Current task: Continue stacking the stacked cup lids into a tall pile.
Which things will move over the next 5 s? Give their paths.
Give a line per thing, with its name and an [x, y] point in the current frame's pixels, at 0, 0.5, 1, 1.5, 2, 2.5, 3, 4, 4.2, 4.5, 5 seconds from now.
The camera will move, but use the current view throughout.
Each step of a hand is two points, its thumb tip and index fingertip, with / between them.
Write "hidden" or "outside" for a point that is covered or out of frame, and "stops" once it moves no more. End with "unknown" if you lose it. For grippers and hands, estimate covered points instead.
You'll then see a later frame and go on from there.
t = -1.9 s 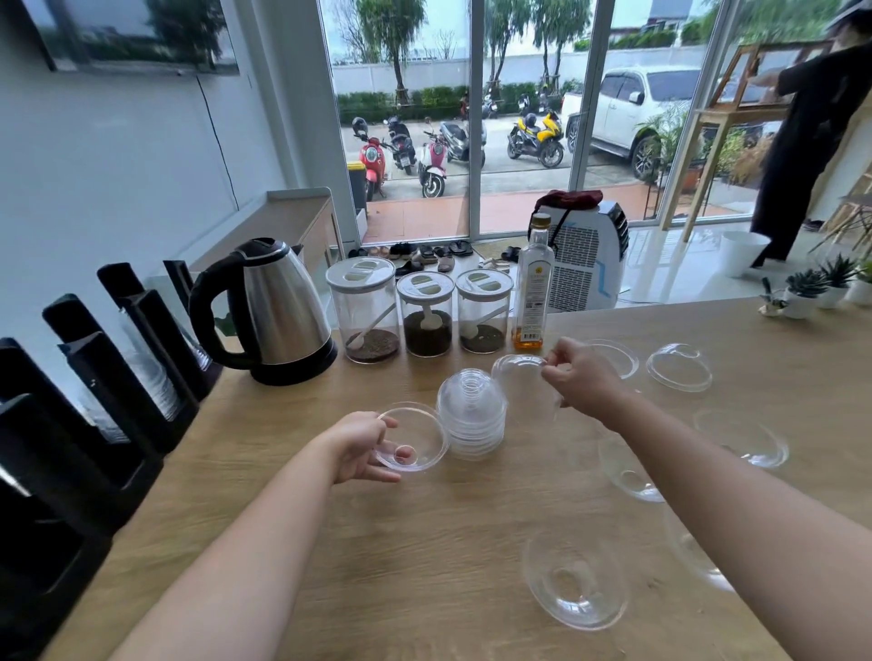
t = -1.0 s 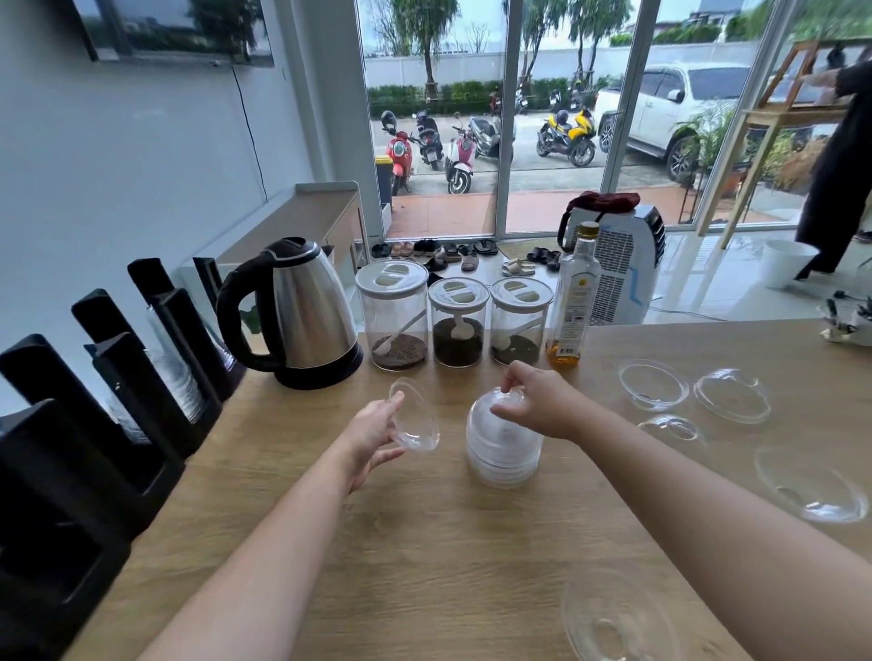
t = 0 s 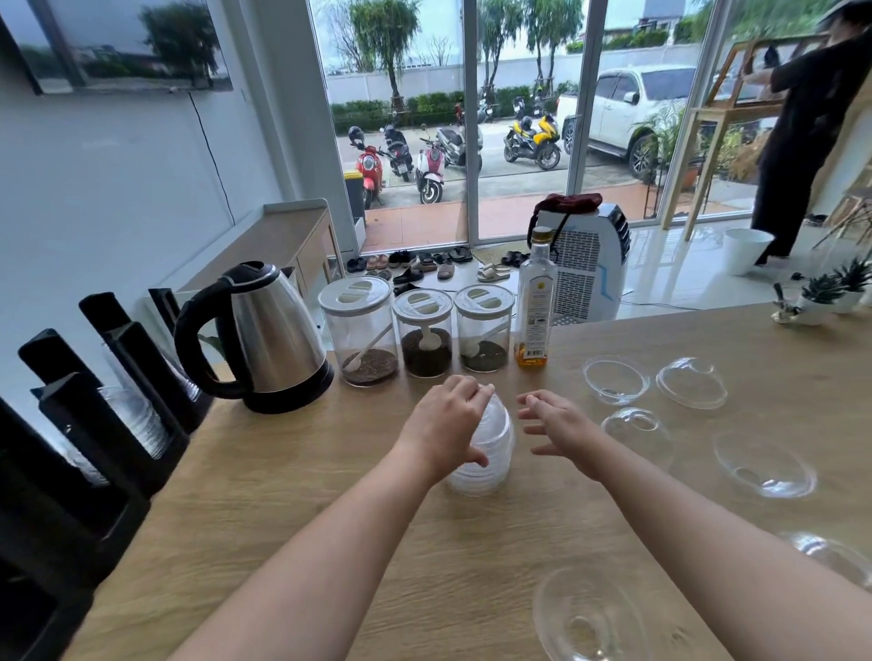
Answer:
clear dome lid: [614, 380] [614, 380] [614, 380] [614, 380] [614, 380] [614, 380] [617, 367] [470, 394] [467, 406] [472, 410] hidden
clear dome lid: [691, 383] [691, 383] [691, 383] [691, 383] [691, 383] [691, 383] [690, 374] [554, 367] [545, 382] [542, 392] [503, 376]
left hand: [490, 453]/[491, 371] [488, 470]/[444, 386] [475, 463]/[452, 411] [462, 444]/[429, 392] [557, 356]/[547, 324] [606, 393]/[611, 373] [618, 366]/[614, 369] [440, 391]/[450, 392] [436, 409]/[444, 411] [438, 414]/[443, 418] [423, 401]/[425, 401]
right hand: [527, 397]/[514, 403] [512, 425]/[502, 405] [492, 442]/[491, 397] [505, 432]/[509, 390] [678, 348]/[665, 341] [703, 375]/[702, 360] [686, 384]/[695, 379] [549, 371]/[569, 370] [540, 384]/[560, 382] [536, 392]/[557, 391] [501, 385]/[520, 381]

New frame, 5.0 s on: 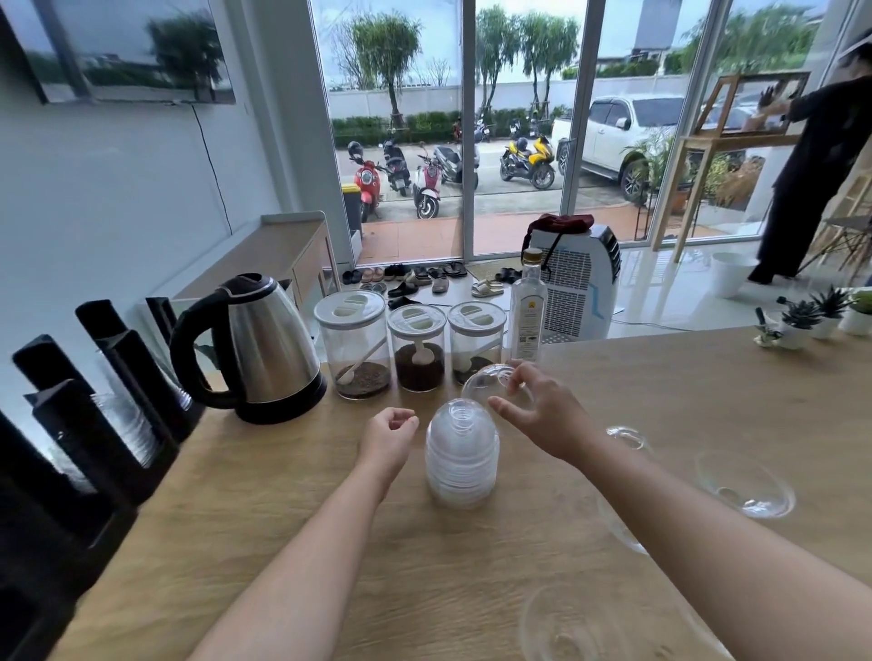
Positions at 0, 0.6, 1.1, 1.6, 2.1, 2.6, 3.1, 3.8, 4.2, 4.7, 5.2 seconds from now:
clear dome lid: [493, 393] [459, 424] hidden hidden hidden hidden hidden hidden hidden hidden hidden
clear dome lid: [625, 446] [625, 446] [625, 446] [625, 446] [625, 446] [625, 446] [622, 455] [623, 426] [556, 351] [466, 406] [463, 424]
clear dome lid: [744, 484] [744, 484] [744, 484] [744, 484] [744, 484] [744, 484] [719, 446] [704, 434] [647, 381] [559, 380] [544, 390]
left hand: [414, 415]/[417, 415] [458, 469]/[434, 403] [454, 474]/[434, 410] [458, 473]/[432, 398] [564, 400]/[564, 376] [640, 458]/[632, 439] [633, 430]/[625, 427] [625, 447]/[614, 437] [576, 372]/[551, 362] [484, 421]/[460, 411] [485, 445]/[464, 410]
right hand: [491, 401]/[509, 397] [449, 445]/[461, 410] [463, 464]/[467, 397] [467, 455]/[483, 384] [660, 392]/[656, 377] [713, 498]/[720, 484] [720, 442]/[723, 447] [722, 434]/[714, 439] [689, 378]/[668, 373] [600, 378]/[583, 371] [582, 386]/[566, 381]

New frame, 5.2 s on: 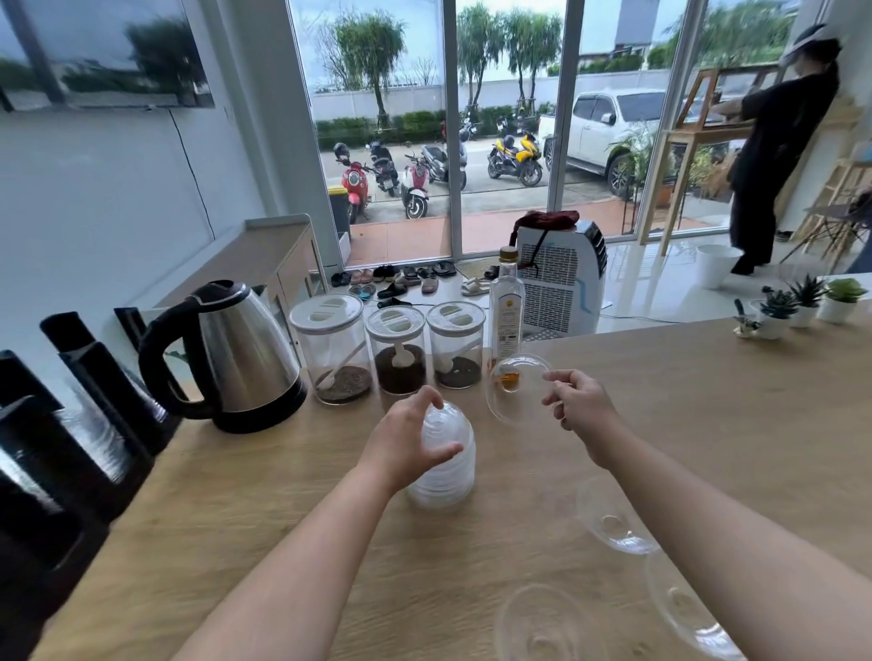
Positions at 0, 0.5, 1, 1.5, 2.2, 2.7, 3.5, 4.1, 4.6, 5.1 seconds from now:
clear dome lid: [520, 390] [465, 385] [438, 424] [436, 423] [434, 424] hidden hidden hidden hidden hidden
clear dome lid: [620, 517] [620, 517] [620, 517] [620, 517] [620, 517] [620, 517] [620, 517] [628, 469] [502, 336] [433, 412]
clear dome lid: [786, 578] [786, 578] [786, 578] [786, 578] [786, 578] [786, 578] [786, 578] [782, 548] [604, 398] [497, 390]
left hand: [461, 447]/[439, 413] [460, 439]/[426, 362] [450, 457]/[423, 391] [448, 454]/[422, 388] [448, 453]/[423, 389] [480, 385]/[477, 364] [611, 532]/[617, 527] [625, 468]/[624, 474] [466, 347]/[475, 334] [395, 421]/[404, 415]
right hand: [558, 385]/[542, 379] [500, 388]/[487, 377] [472, 428]/[462, 418] [469, 428]/[460, 419] [467, 431]/[462, 418] [540, 393]/[531, 392] [782, 591]/[788, 582] [763, 544]/[780, 541] [598, 406]/[611, 398] [498, 385]/[509, 385]

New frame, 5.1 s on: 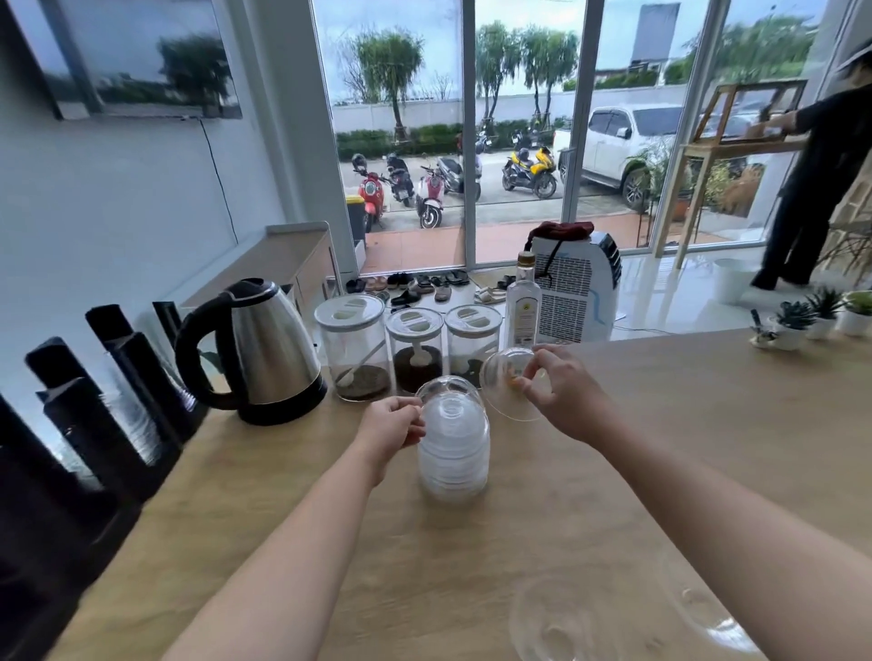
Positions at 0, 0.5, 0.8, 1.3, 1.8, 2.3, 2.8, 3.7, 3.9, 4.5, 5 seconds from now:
clear dome lid: [515, 384] [506, 387] [473, 378] [451, 410] [454, 412] [453, 416] hidden hidden hidden hidden hidden
clear dome lid: [561, 624] [561, 624] [561, 624] [561, 624] [561, 624] [561, 624] [561, 624] [561, 624] [567, 640] [530, 410] [423, 333]
clear dome lid: [710, 606] [710, 606] [710, 606] [710, 606] [710, 606] [710, 606] [710, 606] [710, 606] [719, 627] [640, 428] [557, 373]
left hand: [415, 414]/[423, 408] [419, 423]/[421, 417] [415, 410]/[420, 384] [454, 444]/[434, 379] [456, 436]/[433, 380] [456, 444]/[430, 396] [448, 404]/[434, 377] [565, 608]/[565, 582] [560, 588]/[554, 582] [515, 428]/[531, 394] [447, 347]/[422, 305]
right hand: [516, 381]/[526, 382] [509, 384]/[519, 386] [474, 379]/[483, 379] [453, 407]/[450, 399] [463, 431]/[465, 379] [467, 443]/[466, 383] [485, 426]/[496, 373] [676, 619]/[696, 602] [689, 612]/[692, 600] [641, 454]/[645, 456] [575, 385]/[558, 385]

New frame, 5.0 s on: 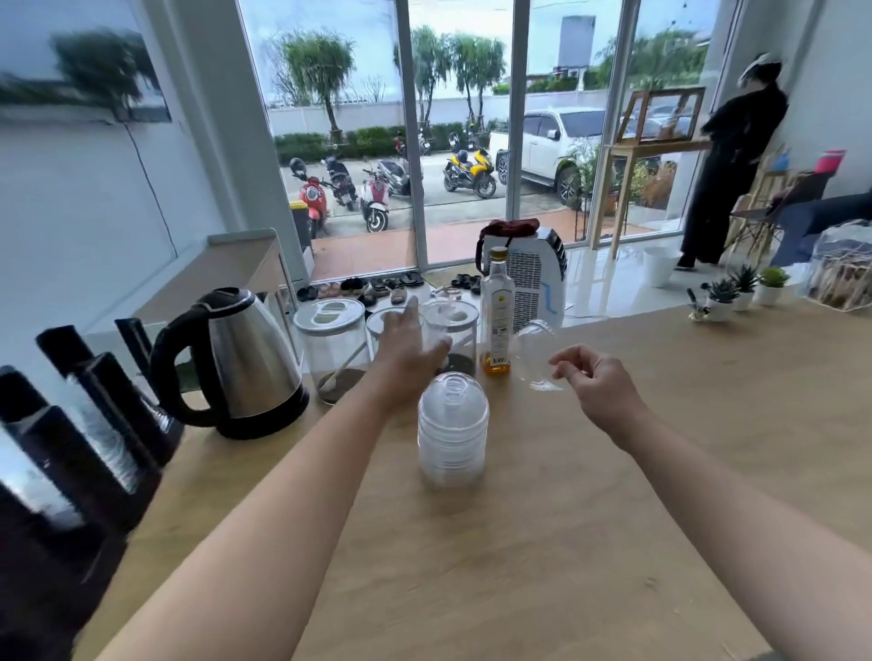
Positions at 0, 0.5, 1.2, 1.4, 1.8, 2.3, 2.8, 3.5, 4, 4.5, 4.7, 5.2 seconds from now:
clear dome lid: [422, 327] [453, 392] hidden hidden hidden hidden hidden hidden hidden hidden hidden hidden
clear dome lid: [540, 356] [534, 340] [498, 341] [468, 361] [451, 388] [449, 394] hidden hidden hidden hidden hidden hidden
left hand: [446, 338]/[415, 301] [463, 419]/[467, 360] [473, 399]/[427, 331] [481, 395]/[432, 333] [464, 405]/[418, 365] [464, 404]/[422, 377] [409, 375]/[392, 386] [415, 400]/[434, 424] [421, 400]/[442, 421] [413, 399]/[444, 433] [411, 399]/[441, 438] [415, 395]/[445, 424]
right hand: [562, 364]/[549, 365] [555, 344]/[543, 345] [534, 337]/[518, 331] [499, 361]/[485, 351] [477, 382]/[467, 382] [476, 393]/[463, 381] [486, 373]/[480, 375] [478, 393]/[462, 414] [482, 390]/[471, 406] [477, 395]/[464, 414] stops

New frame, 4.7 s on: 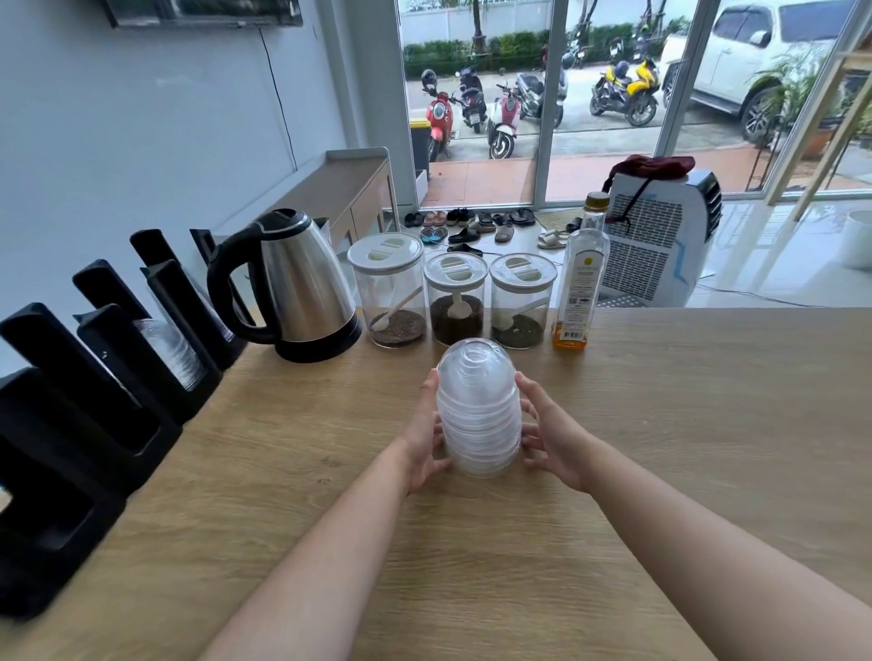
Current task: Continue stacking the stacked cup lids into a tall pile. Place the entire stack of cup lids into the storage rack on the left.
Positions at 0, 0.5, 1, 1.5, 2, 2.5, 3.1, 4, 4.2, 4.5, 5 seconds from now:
stack of clear dome lids: [478, 406] [481, 408] [483, 406] [473, 404] [449, 405] [449, 410] [348, 334] [33, 217] [38, 225] [38, 237] [55, 264]
left hand: [436, 367]/[470, 413] [439, 365]/[477, 400] [443, 373]/[481, 385] [423, 371]/[472, 383] [404, 378]/[432, 388] [406, 381]/[425, 395] [277, 290]/[322, 323] outside/[48, 210] outside/[49, 216] outside/[55, 224] outside/[86, 258]
right hand: [516, 374]/[502, 398] [517, 378]/[502, 396] [520, 382]/[500, 404] [507, 378]/[491, 408] [483, 375]/[466, 412] [484, 381]/[462, 414] [376, 299]/[369, 352] [56, 184]/[95, 239] [44, 187]/[103, 247] [45, 201]/[86, 259] [56, 236]/[96, 284]

